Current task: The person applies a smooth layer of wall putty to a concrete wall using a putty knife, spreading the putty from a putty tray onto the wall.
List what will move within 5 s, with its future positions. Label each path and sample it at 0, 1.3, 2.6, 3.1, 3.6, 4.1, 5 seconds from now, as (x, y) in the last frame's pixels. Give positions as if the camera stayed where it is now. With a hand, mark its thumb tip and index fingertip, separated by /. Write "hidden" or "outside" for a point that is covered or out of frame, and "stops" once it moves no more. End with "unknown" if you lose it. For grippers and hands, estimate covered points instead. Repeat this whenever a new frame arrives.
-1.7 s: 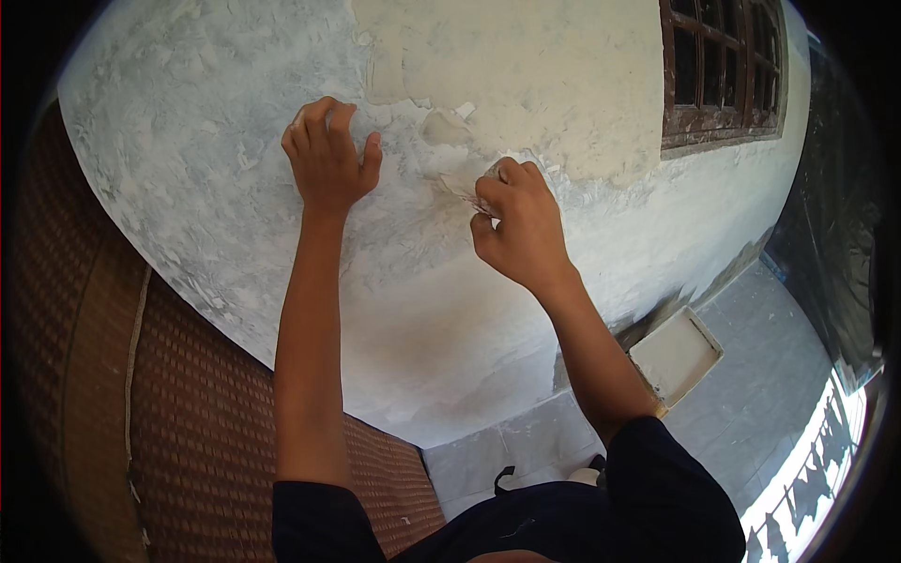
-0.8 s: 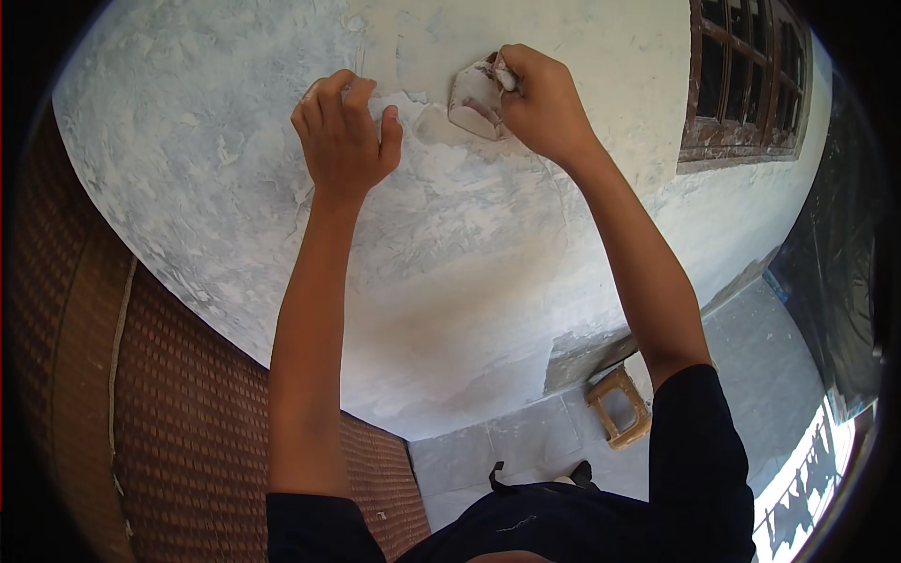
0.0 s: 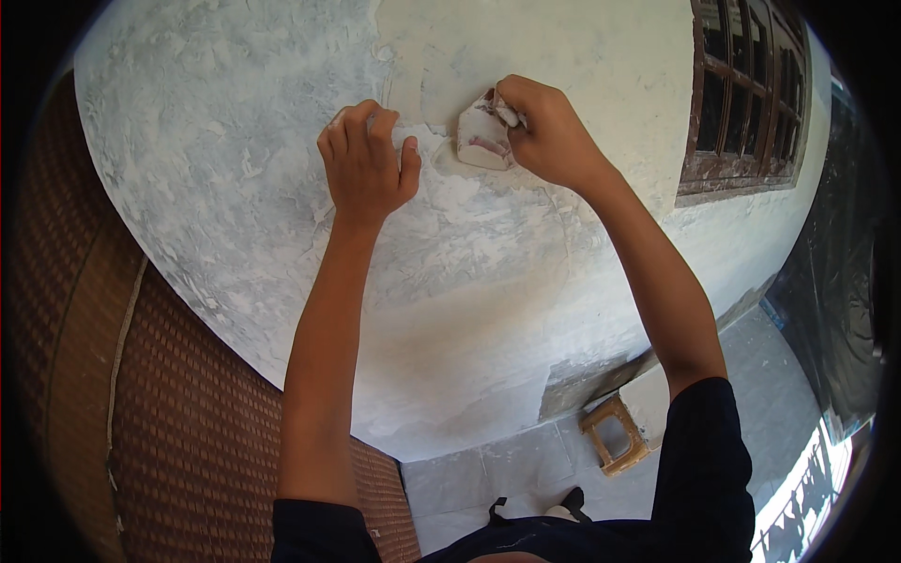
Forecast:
putty-covered red scraper: (486, 132) (438, 112) (417, 66) (462, 128) (533, 94) (554, 126) (587, 138)
left hand: (410, 138)/(394, 110) (396, 133)/(371, 108) stops
right hand: (513, 118)/(510, 103) (447, 93)/(431, 77) (435, 69)/(415, 56) (486, 111)/(470, 97) (561, 100)/(555, 88) (588, 133)/(589, 127) (607, 141)/(610, 141)

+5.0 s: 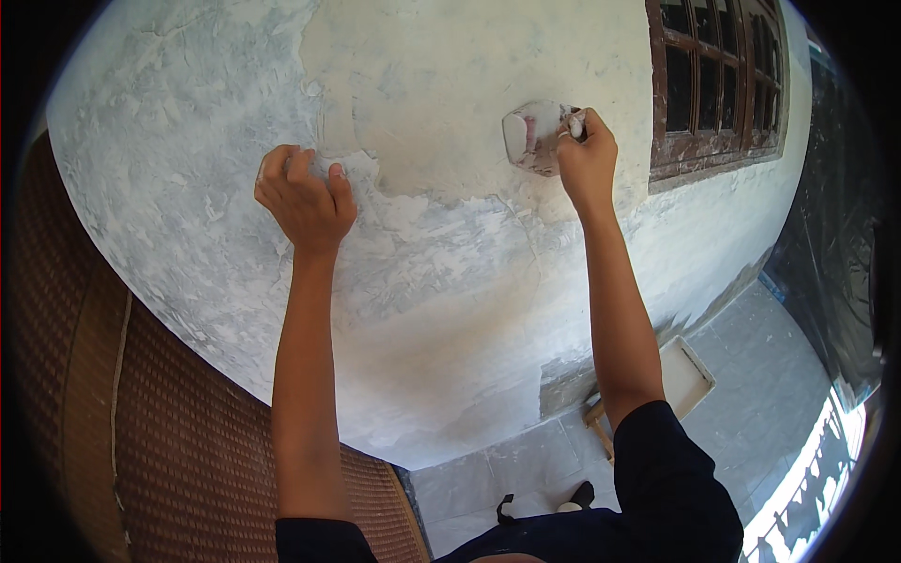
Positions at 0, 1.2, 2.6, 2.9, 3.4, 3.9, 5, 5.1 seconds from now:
putty-covered red scraper: (538, 137) (609, 270) (658, 438) (634, 443) (629, 439) (606, 461) (630, 441) (624, 447)
left hand: (335, 164)/(310, 149) (507, 277)/(503, 256) (619, 435)/(623, 424) (616, 432)/(612, 425) (620, 419)/(607, 423) (620, 408)/(607, 418) (619, 397)/(617, 420) (618, 397)/(618, 419)
right hand: (560, 137)/(563, 137) (627, 269)/(632, 270) (657, 449)/(661, 449) (631, 453)/(633, 450) (624, 450)/(629, 449) (606, 469)/(609, 470) (611, 440)/(613, 439) (605, 446)/(607, 445)

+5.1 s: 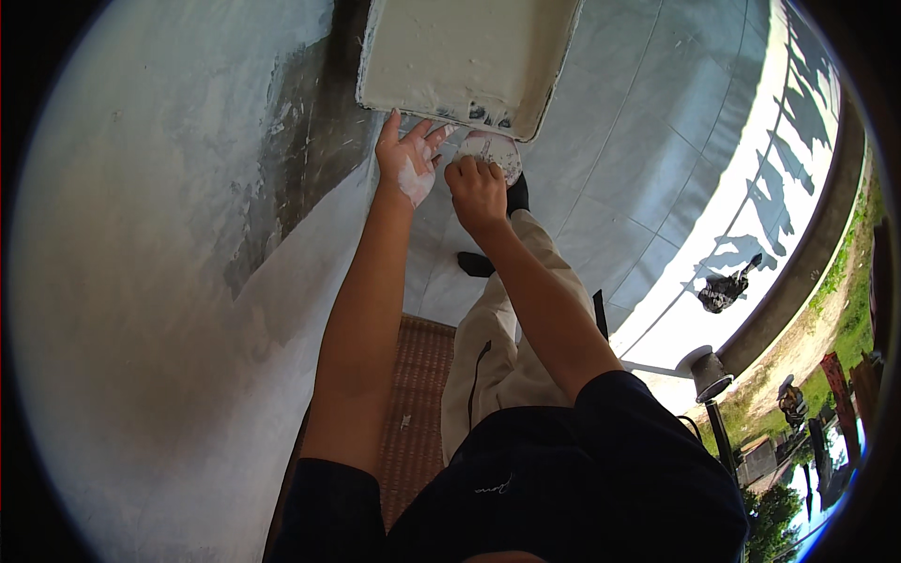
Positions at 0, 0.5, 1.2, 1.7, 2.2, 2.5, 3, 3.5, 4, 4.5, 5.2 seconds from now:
putty-covered red scraper: (490, 155) (501, 135) (496, 104) (499, 102) (490, 102) (439, 88) (163, 240) (115, 488) outside outside outside
left hand: (394, 111)/(438, 119) (406, 117)/(436, 122) (427, 126)/(451, 122) (422, 136)/(443, 132) (407, 153)/(432, 142) (347, 169)/(377, 148) (171, 346)/(191, 275) (153, 494)/(135, 441) outside outside outside
right hand: (456, 180)/(458, 179) (519, 144)/(516, 121) (510, 85)/(486, 66) (505, 81)/(492, 62) (503, 81)/(493, 59) (456, 63)/(443, 49) (181, 221)/(172, 196) (138, 502)/(98, 478) outside outside outside

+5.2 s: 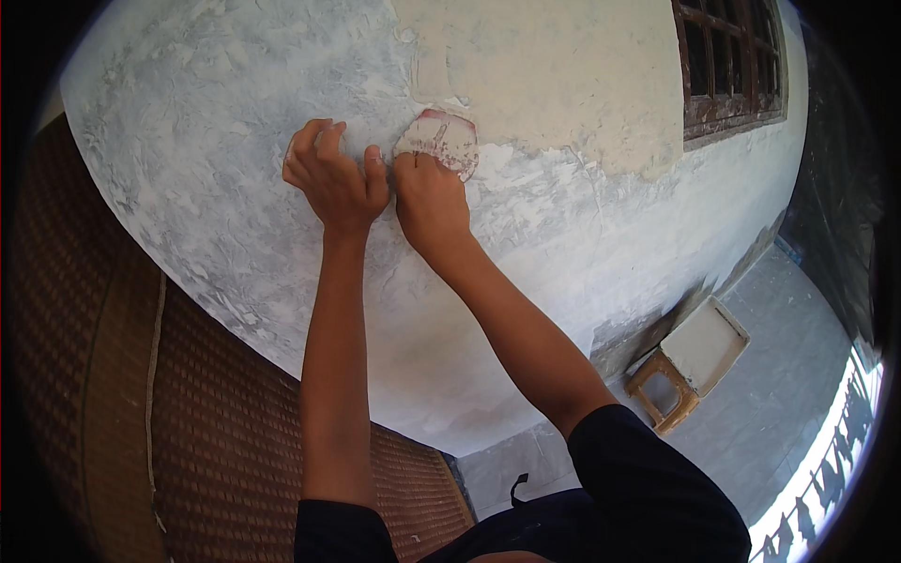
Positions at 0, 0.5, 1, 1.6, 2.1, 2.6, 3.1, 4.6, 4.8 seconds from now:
putty-covered red scraper: (438, 144) (499, 169) (468, 91) (467, 87) (466, 77) (494, 57) (475, 40) (474, 5) (460, 66)
left hand: (375, 146)/(341, 123) (375, 143)/(343, 121) (388, 95)/(352, 73) stops
right hand: (408, 187)/(407, 179) (512, 183)/(511, 169) (490, 71)/(490, 60) (492, 57)/(496, 55) (490, 64)/(496, 57) (509, 56)/(513, 50) (485, 45)/(486, 37) (488, 13)/(487, 4) (468, 43)/(467, 37)

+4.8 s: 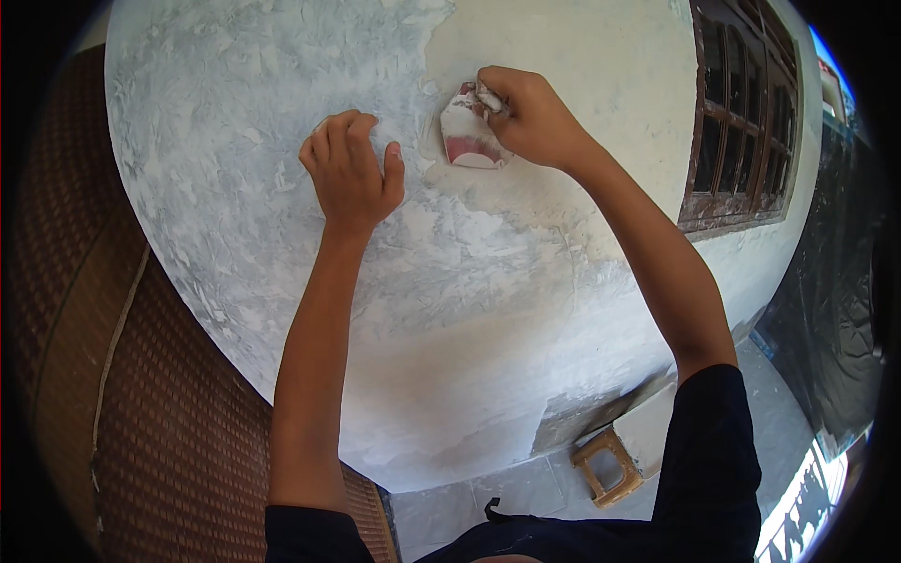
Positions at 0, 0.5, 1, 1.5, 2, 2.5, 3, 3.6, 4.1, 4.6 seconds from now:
putty-covered red scraper: (474, 128) (519, 65) (511, 82) (488, 118) (555, 94) (594, 197) (645, 295) (667, 378) (651, 422) (625, 429)
right hand: (487, 107)/(488, 101) (541, 51)/(551, 57) (534, 68)/(540, 68) (511, 103)/(526, 102) (581, 85)/(589, 94) (620, 183)/(629, 194) (666, 290)/(673, 287) (680, 375)/(681, 367) (662, 421)/(662, 414) (635, 427)/(632, 419)

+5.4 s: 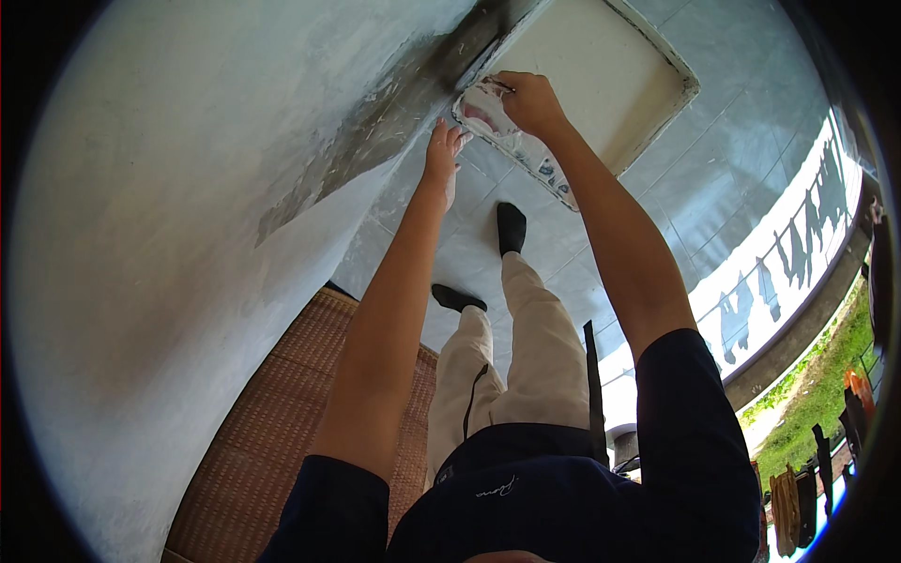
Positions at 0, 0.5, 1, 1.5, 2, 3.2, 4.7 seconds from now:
putty-covered red scraper: (486, 107) (510, 124) (536, 127) (549, 165) (506, 130) (107, 493) hidden
right hand: (505, 93)/(489, 78) (524, 105)/(515, 92) (553, 112)/(550, 98) (573, 168)/(579, 160) (534, 133)/(540, 126) (127, 510)/(88, 489) (105, 498)/(102, 515)

